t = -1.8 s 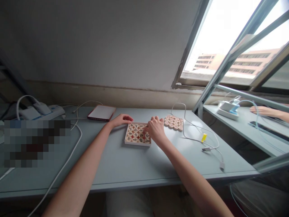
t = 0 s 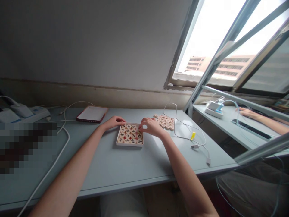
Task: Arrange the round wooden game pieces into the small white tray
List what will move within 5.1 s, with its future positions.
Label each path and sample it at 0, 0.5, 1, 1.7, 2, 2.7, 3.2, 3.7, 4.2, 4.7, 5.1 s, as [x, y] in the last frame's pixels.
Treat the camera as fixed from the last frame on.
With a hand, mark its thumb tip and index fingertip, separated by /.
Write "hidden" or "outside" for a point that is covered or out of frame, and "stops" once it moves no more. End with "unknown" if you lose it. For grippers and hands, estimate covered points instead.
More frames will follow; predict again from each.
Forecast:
round wooden chess piece: [140, 131] [142, 132] [151, 122] hidden hidden hidden hidden hidden hidden hidden hidden
round wooden chess piece: [140, 136] [140, 136] [140, 136] [140, 136] [140, 136] [156, 118] hidden hidden hidden hidden hidden
round wooden chess piece: [140, 141] [140, 141] [140, 141] [140, 141] [140, 141] [140, 141] [140, 141] [142, 140] [147, 124] [156, 121] [156, 120]
right hand: [139, 130]/[140, 129] [138, 132]/[139, 129] [149, 118]/[150, 118] [141, 130]/[141, 127] [139, 139]/[138, 136] [154, 119]/[157, 115] [137, 140]/[137, 138] [141, 143]/[138, 141] [145, 124]/[146, 123] [155, 120]/[156, 116] [154, 116]/[155, 113]

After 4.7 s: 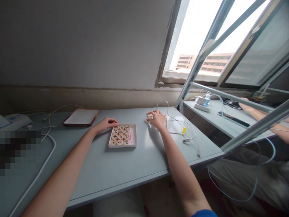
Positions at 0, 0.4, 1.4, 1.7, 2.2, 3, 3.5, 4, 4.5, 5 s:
round wooden chess piece: [127, 128] [127, 128] [127, 128] [127, 127] [140, 118] hidden hidden hidden hidden hidden
round wooden chess piece: [126, 132] [126, 132] [126, 132] [126, 132] [126, 132] [126, 132] [126, 131] [139, 119] [146, 117] hidden
right hand: [147, 119]/[148, 115] [146, 115]/[147, 112] [130, 130]/[125, 126] [128, 127]/[127, 124] [142, 118]/[142, 118] [133, 131]/[130, 129] [130, 133]/[128, 129] [139, 119]/[141, 118] [147, 116]/[148, 119] [131, 137]/[126, 133]

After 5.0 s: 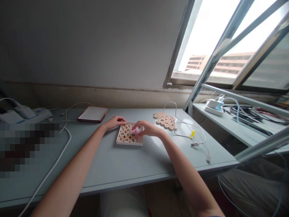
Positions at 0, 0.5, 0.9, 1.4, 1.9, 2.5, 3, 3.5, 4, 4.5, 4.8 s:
round wooden chess piece: [133, 134] [146, 120] [154, 117] hidden hidden hidden hidden hidden hidden hidden hidden
round wooden chess piece: [133, 140] [133, 140] [133, 140] [133, 140] [148, 124] hidden hidden hidden hidden hidden hidden
round wooden chess piece: [128, 127] [128, 127] [128, 127] [128, 127] [128, 127] [128, 127] [133, 123] [144, 121] hidden hidden hidden
round wooden chess piece: [128, 131] [128, 131] [128, 131] [128, 131] [128, 131] [128, 131] [128, 131] [128, 131] [128, 131] [128, 132] [144, 119]
right hand: [138, 136]/[133, 131] [145, 121]/[147, 120] [154, 119]/[153, 116] [137, 139]/[132, 135] [148, 123]/[149, 122] [144, 123]/[143, 119] [135, 125]/[135, 120] [145, 120]/[145, 120] [148, 116]/[149, 112] [131, 136]/[128, 131] [144, 120]/[144, 118]

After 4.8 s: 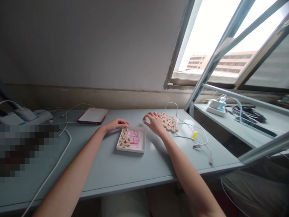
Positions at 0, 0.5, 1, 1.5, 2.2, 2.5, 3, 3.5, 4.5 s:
small white square tray: [132, 140] [132, 139] [132, 139] [132, 140] [132, 139] [132, 139] [131, 140] [131, 140] [134, 150]
round wooden chess piece: [128, 140] [128, 140] [128, 140] [137, 125] [154, 119] hidden hidden hidden hidden
round wooden chess piece: [127, 146] [127, 146] [127, 146] [127, 146] [127, 146] [127, 146] [130, 136] [154, 122] hidden
round wooden chess piece: [125, 130] [125, 130] [125, 130] [125, 130] [125, 130] [125, 130] [125, 130] [125, 130] [124, 137]
left hand: [128, 126]/[129, 128] [127, 126]/[129, 126] [128, 126]/[130, 126] [128, 126]/[129, 126] [128, 126]/[129, 126] [128, 126]/[129, 126] [128, 126]/[130, 127] [127, 126]/[129, 127] [123, 134]/[123, 133]
right hand: [144, 121]/[145, 119] [151, 118]/[149, 118] [133, 139]/[126, 134] [137, 127]/[136, 124] [155, 119]/[155, 118] [152, 118]/[151, 119] [132, 140]/[130, 136] [153, 122]/[154, 119] [127, 142]/[123, 137]

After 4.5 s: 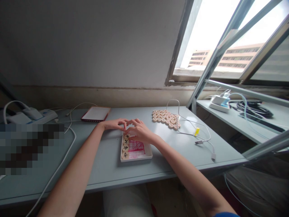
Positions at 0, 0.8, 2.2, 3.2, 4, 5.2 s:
round wooden chess piece: [126, 134] [144, 121] hidden hidden hidden hidden
round wooden chess piece: [125, 148] [125, 148] [125, 148] [124, 146] [150, 116] hidden
round wooden chess piece: [125, 155] [125, 155] [125, 155] [125, 155] [125, 155] [149, 119]
right hand: [129, 139]/[125, 135] [145, 120]/[144, 120] [127, 143]/[122, 139] [128, 148]/[122, 144] [150, 117]/[149, 114] [148, 121]/[148, 119]

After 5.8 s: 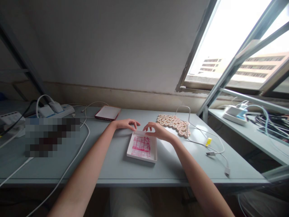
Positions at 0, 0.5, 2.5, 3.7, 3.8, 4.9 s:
small white square tray: [143, 147] [138, 140] [134, 125] [137, 127] stops
folded pink-lined game sheet: [142, 145] [138, 140] [154, 136] [136, 124] [136, 124] [136, 127]
left hand: [135, 131]/[136, 130] [135, 125]/[136, 124] [126, 110]/[128, 110] [132, 120]/[132, 118] stops
right hand: [147, 133]/[144, 131] [144, 141]/[138, 133] [157, 129]/[157, 127] [143, 124]/[139, 117] [143, 124]/[139, 117] [155, 120]/[156, 120]

